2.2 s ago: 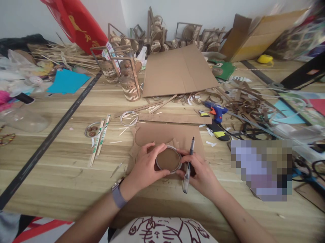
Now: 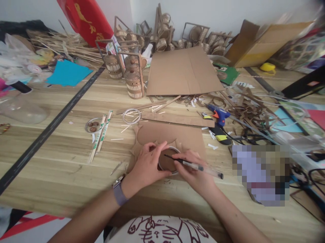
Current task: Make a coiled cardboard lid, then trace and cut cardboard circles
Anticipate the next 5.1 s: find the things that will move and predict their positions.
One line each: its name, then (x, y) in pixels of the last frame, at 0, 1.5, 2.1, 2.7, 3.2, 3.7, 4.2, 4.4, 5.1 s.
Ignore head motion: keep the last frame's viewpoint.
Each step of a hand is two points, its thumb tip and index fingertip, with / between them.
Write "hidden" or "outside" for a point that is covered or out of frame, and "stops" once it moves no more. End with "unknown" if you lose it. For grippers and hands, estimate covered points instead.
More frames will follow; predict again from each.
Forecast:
black and clear pen: (194, 166) (190, 162) (189, 153) (186, 157) (187, 156) (205, 173) (205, 168) (202, 159) (190, 156)
right hand: (177, 159)/(173, 159) (174, 162)/(171, 164) (173, 153)/(169, 153) (172, 159)/(169, 161) (173, 161)/(172, 165) (185, 163)/(178, 162) (185, 161)/(179, 158) (184, 158)/(183, 158) (176, 163)/(177, 166)

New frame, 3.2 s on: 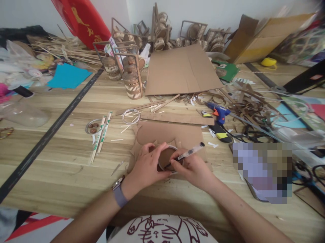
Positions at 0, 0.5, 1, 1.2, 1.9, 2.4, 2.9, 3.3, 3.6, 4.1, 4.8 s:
black and clear pen: (186, 155) (204, 171) (204, 166) (201, 157) (189, 154) (181, 144) (178, 135) (173, 141) (171, 139) (172, 138) (199, 144)
right hand: (172, 160)/(171, 164) (184, 162)/(177, 161) (184, 160)/(179, 157) (183, 157)/(182, 157) (175, 162)/(176, 165) (176, 156)/(176, 159) (176, 148)/(178, 151) (177, 153)/(179, 158) (175, 151)/(178, 156) (173, 146)/(178, 151) (181, 145)/(181, 148)

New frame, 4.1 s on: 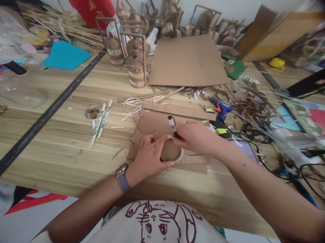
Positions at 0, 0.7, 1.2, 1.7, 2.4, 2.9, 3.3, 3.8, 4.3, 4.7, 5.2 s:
black and clear pen: (174, 129) (202, 135) (189, 152) (190, 169) (195, 156) (189, 154) (192, 159) (201, 166) (195, 140) (185, 131) (180, 136)
right hand: (174, 137)/(179, 142) (184, 135)/(183, 139) (173, 147)/(171, 150) (180, 151)/(177, 155) (180, 151)/(177, 151) (175, 150)/(172, 151) (179, 148)/(177, 149) (184, 149)/(183, 152) (181, 145)/(187, 153) (175, 138)/(184, 146) (169, 137)/(171, 138)

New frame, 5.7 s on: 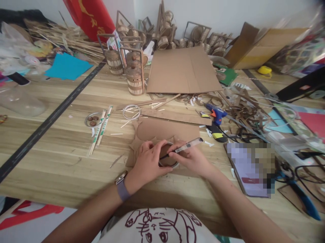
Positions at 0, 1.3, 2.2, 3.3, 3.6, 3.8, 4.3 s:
white plastic ring: (169, 156) (168, 155) (170, 154) (189, 131) (194, 125) (196, 116) (187, 107)
black and clear pen: (182, 148) (186, 159) (192, 177) (207, 150) (211, 144) (209, 130) (197, 118)
left hand: (169, 169)/(165, 141) (169, 167)/(166, 143) (158, 145)/(160, 138) unknown
right hand: (169, 151)/(168, 154) (170, 157)/(167, 161) (182, 163)/(177, 171) unknown

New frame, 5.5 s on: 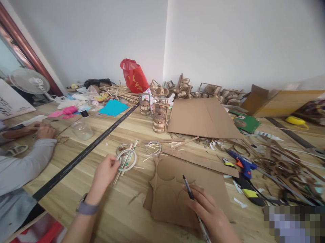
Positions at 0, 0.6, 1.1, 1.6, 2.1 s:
white plastic ring: (126, 160) (118, 166) stops
black and clear pen: (196, 210) (214, 232) (220, 184) (217, 160) (214, 157)
cardboard piece with scalloped cut edges: (183, 200) (183, 200) (183, 200) (183, 200) (192, 201)
left hand: (117, 161)/(117, 163) (110, 163)/(109, 168) (169, 225)/(173, 188) (168, 227)/(175, 188) (173, 216)/(186, 187)
right hand: (193, 208)/(182, 202) (207, 213)/(194, 207) (231, 191)/(229, 187) (224, 168)/(227, 166) (207, 190)/(210, 198)

